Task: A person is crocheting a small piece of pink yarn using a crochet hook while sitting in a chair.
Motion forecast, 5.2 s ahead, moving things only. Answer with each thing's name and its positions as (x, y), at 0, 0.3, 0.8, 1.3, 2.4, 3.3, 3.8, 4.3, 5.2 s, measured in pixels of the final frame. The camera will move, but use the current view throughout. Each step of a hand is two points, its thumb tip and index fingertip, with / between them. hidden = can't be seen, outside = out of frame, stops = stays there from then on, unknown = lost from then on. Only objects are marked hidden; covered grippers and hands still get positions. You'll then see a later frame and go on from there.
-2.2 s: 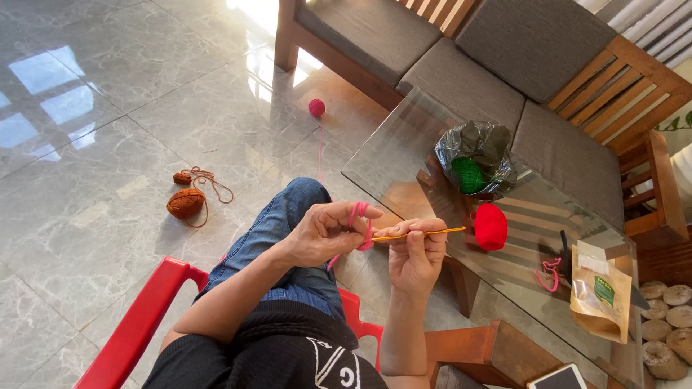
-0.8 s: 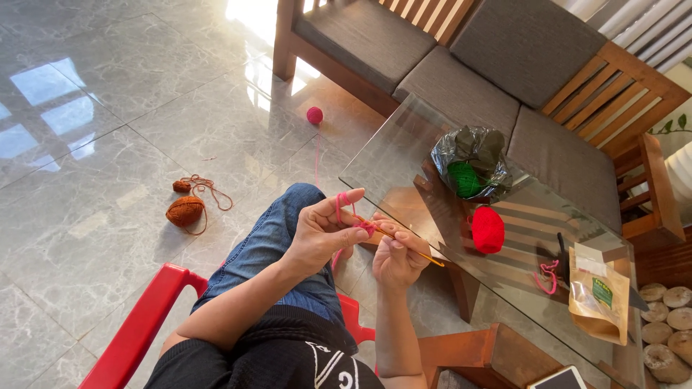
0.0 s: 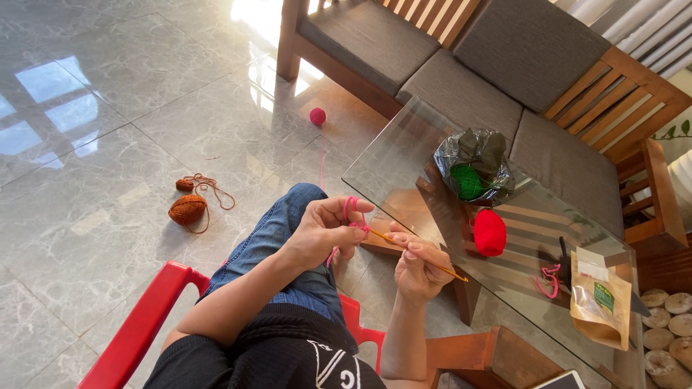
orange crochet hook: (418, 256) (418, 255) (417, 263) (411, 274) (410, 231) (585, 354) (401, 212) (411, 218) (408, 224)
small pink crochet piece: (360, 229) (359, 237) (358, 238) (356, 239) (379, 237) (566, 358) (378, 227) (386, 233) (373, 228)
left hand: (365, 237)/(369, 208) (357, 243)/(371, 221) (353, 245)/(373, 227) (350, 248)/(372, 231) (387, 248)/(388, 218) (298, 204)/(302, 193) (339, 208)/(350, 173) (303, 186)/(334, 166) (369, 244)/(368, 180)
right hand: (408, 252)/(413, 248) (409, 251)/(411, 247) (407, 261)/(407, 257) (400, 271)/(400, 271) (415, 231)/(406, 230) (587, 354)/(599, 338) (409, 209)/(404, 207) (418, 214)/(410, 214) (417, 224)/(409, 222)

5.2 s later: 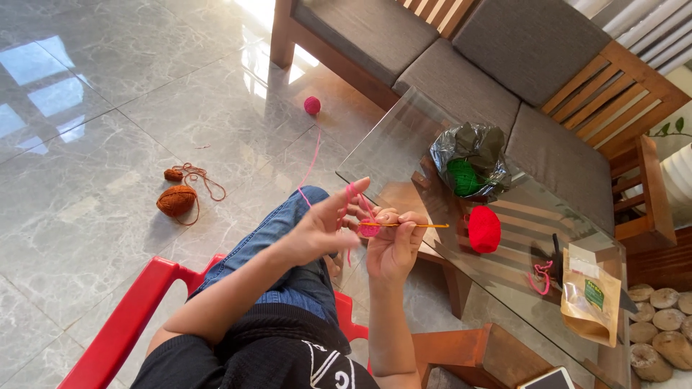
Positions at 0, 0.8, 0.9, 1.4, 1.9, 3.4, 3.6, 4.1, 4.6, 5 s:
orange crochet hook: (404, 225) (389, 258) (381, 263) (402, 230) (416, 242) (409, 267) (413, 248) (404, 230) (459, 256) (442, 238)
small pink crochet piece: (369, 228) (367, 230) (368, 229) (365, 232) (364, 239) (361, 232) (356, 236) (379, 236) (450, 266) (422, 253)
left hand: (364, 246)/(364, 179) (379, 236)/(369, 196) (376, 238)/(366, 189) (368, 248)/(370, 204) (362, 247)/(369, 209) (362, 240)/(366, 207) (357, 238)/(361, 214) (363, 237)/(368, 221) (327, 244)/(321, 255) (350, 248)/(328, 252)
right hand: (414, 225)/(406, 223) (378, 253)/(383, 251) (372, 254)/(375, 255) (418, 230)/(408, 224) (426, 242)/(415, 237) (407, 263)/(404, 255) (422, 248)/(409, 243) (418, 233)/(405, 226) (481, 252)/(473, 248) (456, 239)/(444, 235)

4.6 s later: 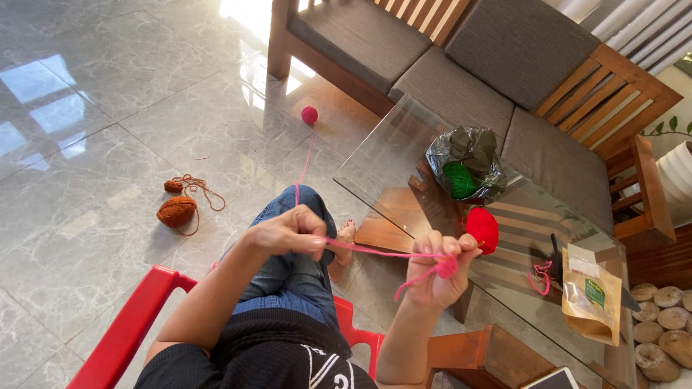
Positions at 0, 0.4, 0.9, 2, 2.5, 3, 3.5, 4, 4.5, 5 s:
orange crochet hook: (454, 255) (437, 239) (408, 247) (391, 259) (405, 254) (405, 272) (412, 279) (413, 270) (411, 263) (413, 272)
small pink crochet piece: (446, 266) (418, 254) (380, 254) (369, 230) (362, 236) (359, 236) (357, 244) (352, 243) (347, 245) (353, 242)
left hand: (324, 246)/(318, 257) (346, 250)/(325, 255) (344, 220)/(350, 164) (369, 239)/(349, 179) (363, 250)/(347, 174) (360, 242)/(351, 178) (360, 240)/(363, 210) (356, 245)/(356, 218) (352, 247)/(347, 230) (360, 244)/(347, 229)
right hand: (476, 251)/(467, 247) (451, 239)/(439, 235) (423, 244)/(410, 244) (371, 238)/(372, 235) (399, 252)/(393, 242) (398, 270)/(400, 258) (407, 273)/(407, 268) (408, 270)/(403, 261) (409, 255)/(399, 259) (406, 273)/(401, 262)

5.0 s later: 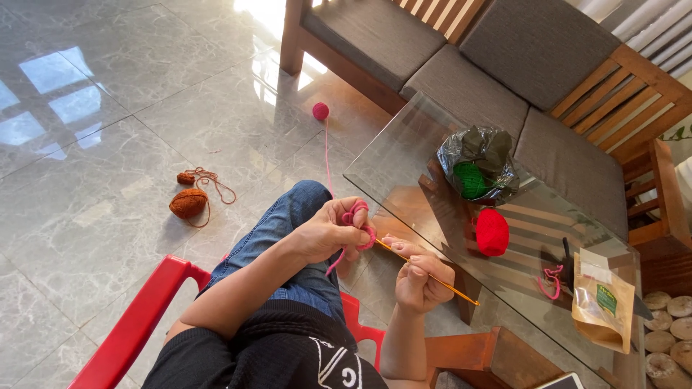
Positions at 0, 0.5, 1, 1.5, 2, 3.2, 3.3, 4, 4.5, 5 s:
orange crochet hook: (425, 271) (424, 276) (421, 277) (429, 253) (409, 253) (437, 254) (430, 258) (422, 263) (385, 269) (410, 250)
small pink crochet piece: (365, 239) (367, 234) (360, 242) (367, 240) (379, 238) (396, 241) (390, 240) (381, 252) (375, 238) (375, 243)
left hand: (372, 241)/(360, 226) (374, 246)/(358, 230) (364, 252)/(348, 231) (372, 246)/(352, 230) (388, 251)/(360, 239) (353, 250)/(345, 264) (359, 233)/(375, 185) (377, 270)/(355, 164) (381, 247)/(349, 166) (375, 257)/(353, 161)
right hand: (419, 271)/(414, 260) (411, 268)/(410, 260) (413, 277)/(409, 267) (433, 252)/(424, 248) (403, 246)/(402, 242) (437, 252)/(432, 247) (429, 254)/(424, 251) (423, 267)/(418, 258) (373, 256)/(375, 257) (418, 256)/(408, 246)

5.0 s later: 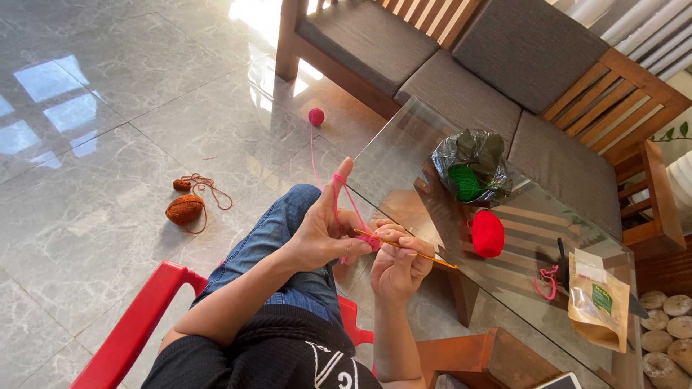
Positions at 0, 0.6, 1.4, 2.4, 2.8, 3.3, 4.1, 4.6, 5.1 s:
orange crochet hook: (405, 249) (411, 240) (417, 251) (390, 274) (392, 258) (418, 264) (399, 264) (413, 280) (430, 256)
small pink crochet piece: (371, 242) (371, 248) (367, 242) (378, 221) (375, 224) (399, 237) (387, 236) (378, 234) (373, 244)
left hand: (371, 256)/(348, 162) (367, 261)/(363, 180) (366, 251)/(361, 190) (376, 226)/(361, 188) (379, 238)/(348, 178) (336, 238)/(313, 257) (394, 249)/(386, 195) (379, 244)/(378, 197) (372, 243)/(379, 214)
right hand: (413, 254)/(404, 244) (427, 241)/(413, 238) (432, 257)/(420, 250) (380, 262)/(378, 254) (382, 252)/(386, 245) (407, 259)/(410, 252) (387, 263)/(396, 254) (400, 280)/(405, 266) (435, 253)/(426, 254)

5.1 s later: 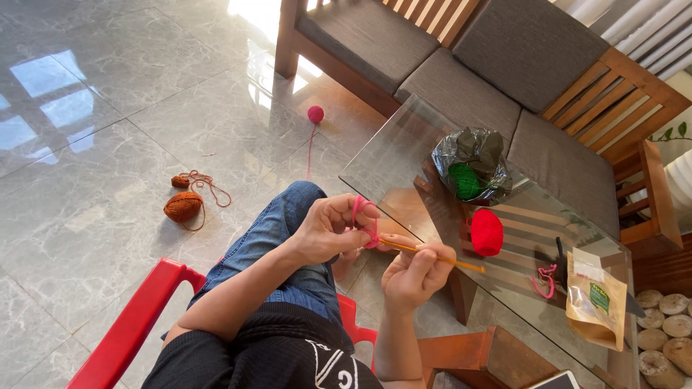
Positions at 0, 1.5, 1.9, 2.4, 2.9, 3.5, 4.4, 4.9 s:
orange crochet hook: (428, 254) (390, 248) (403, 250) (413, 256) (413, 269) (420, 259) (406, 234) (440, 241)
small pink crochet piece: (371, 242) (372, 224) (367, 230) (363, 231) (356, 239) (356, 245) (377, 246) (423, 257)
left hand: (371, 241)/(377, 211) (373, 233)/(355, 171) (369, 239)/(357, 169) (366, 244)/(360, 173) (357, 240)/(373, 200) (358, 247)/(375, 219) (350, 210)/(357, 209) (347, 248)/(345, 227)
right hand: (434, 250)/(424, 252) (375, 234)/(378, 235) (388, 240)/(392, 237) (408, 254)/(411, 249) (409, 269)/(409, 264) (419, 257)/(418, 253) (415, 233)/(406, 230) (456, 240)/(446, 235)

